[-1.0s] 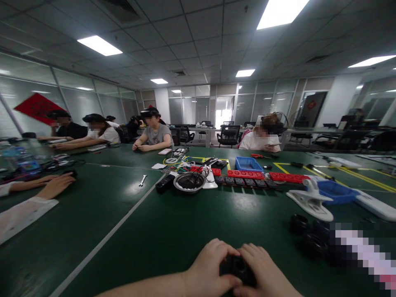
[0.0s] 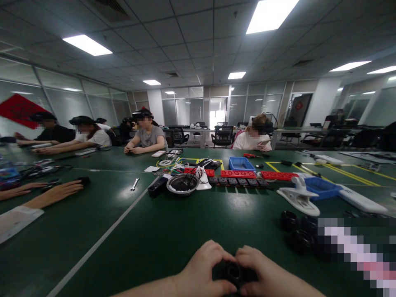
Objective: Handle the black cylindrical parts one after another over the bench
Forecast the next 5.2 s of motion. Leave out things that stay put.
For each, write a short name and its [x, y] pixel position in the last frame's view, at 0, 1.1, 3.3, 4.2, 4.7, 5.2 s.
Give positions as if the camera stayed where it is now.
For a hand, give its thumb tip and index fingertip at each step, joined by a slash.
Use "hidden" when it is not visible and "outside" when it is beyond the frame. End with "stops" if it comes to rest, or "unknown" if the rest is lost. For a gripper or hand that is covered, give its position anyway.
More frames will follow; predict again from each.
left hand: outside/[236, 265] [234, 296]/[232, 261] [236, 296]/[230, 262] [240, 296]/[232, 253] [236, 296]/[227, 262] [235, 296]/[238, 266]
right hand: outside/[236, 278] [233, 288]/[228, 270] [227, 284]/[230, 270] unknown

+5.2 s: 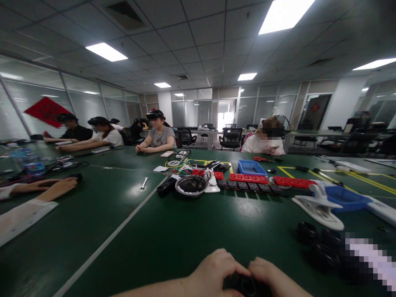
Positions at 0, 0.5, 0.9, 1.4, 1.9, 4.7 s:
left hand: outside/[251, 279] outside/[244, 266] outside/[246, 277] [242, 292]/[251, 276] [244, 296]/[243, 275] outside/[234, 253]
right hand: outside/[248, 294] outside/[239, 275] outside/[249, 288] outside/[242, 278] outside/[245, 282] outside/[243, 263]

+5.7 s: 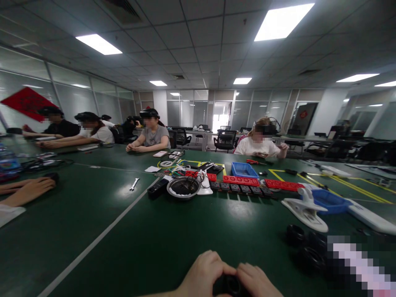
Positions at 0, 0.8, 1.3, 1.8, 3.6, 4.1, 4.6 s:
left hand: outside/[235, 273] outside/[239, 278] outside/[240, 280] outside/[232, 275] [232, 288]/[236, 278] outside/[236, 281] outside/[232, 279]

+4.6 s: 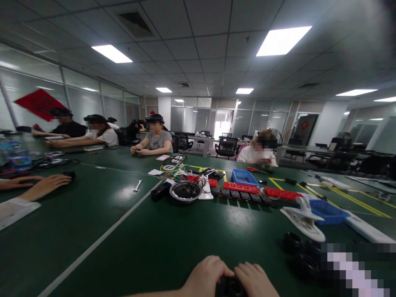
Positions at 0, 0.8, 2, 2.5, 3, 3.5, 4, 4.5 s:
black threaded cylindrical fitting: [232, 286] [239, 293] [231, 286] [233, 291] [234, 284] [236, 287] stops
black cylindrical cap nut: [232, 291] outside [231, 290] outside [236, 292] [237, 295] [237, 291] [237, 295]
left hand: outside/[232, 280] outside/[240, 285] outside/[232, 278] outside/[235, 283] outside/[236, 264] outside/[235, 279] outside/[233, 276] outside/[235, 280]
right hand: [232, 291]/[234, 283] outside/[234, 293] unknown

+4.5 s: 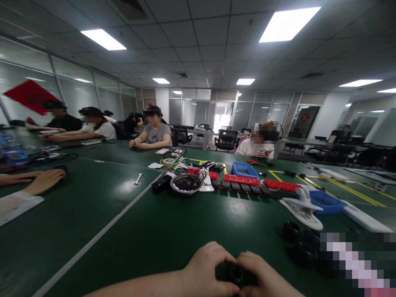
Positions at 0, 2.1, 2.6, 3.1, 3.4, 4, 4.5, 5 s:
black threaded cylindrical fitting: [236, 273] hidden [235, 274] [237, 275] [234, 273] [235, 278] [238, 282] [238, 277]
black cylindrical cap nut: [236, 280] hidden [236, 281] [238, 283] [235, 280] [235, 283] [239, 288] [243, 285]
left hand: [237, 296]/[235, 267] outside/[235, 245] [242, 293]/[237, 268] [237, 292]/[244, 270] [236, 293]/[233, 268] [247, 291]/[233, 270] outside/[241, 274] [237, 288]/[244, 272]

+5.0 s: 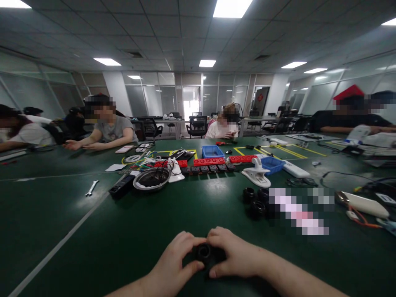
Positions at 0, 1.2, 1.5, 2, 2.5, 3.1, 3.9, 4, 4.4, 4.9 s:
black threaded cylindrical fitting: [204, 252] [198, 249] [194, 242] [195, 246] [261, 263] [268, 226] [268, 226] [268, 226] [268, 226] hidden
black cylindrical cap nut: [207, 258] [215, 229] [214, 230] [210, 232] [210, 232] [210, 232] [288, 293] [301, 247] [287, 214] [272, 218]
left hand: [202, 263]/[208, 246] [200, 259]/[201, 247] [196, 252]/[194, 238] [193, 259]/[193, 252] [203, 295]/[209, 268] [199, 268]/[198, 278] [203, 276]/[192, 289] stops
right hand: [210, 281]/[203, 252] [213, 241]/[207, 218] [213, 240]/[209, 215] [208, 274]/[206, 248] [256, 272]/[255, 257] [274, 236]/[277, 234] [286, 295]/[275, 276] [298, 261]/[292, 244] [278, 215]/[282, 206] [268, 222]/[266, 212]

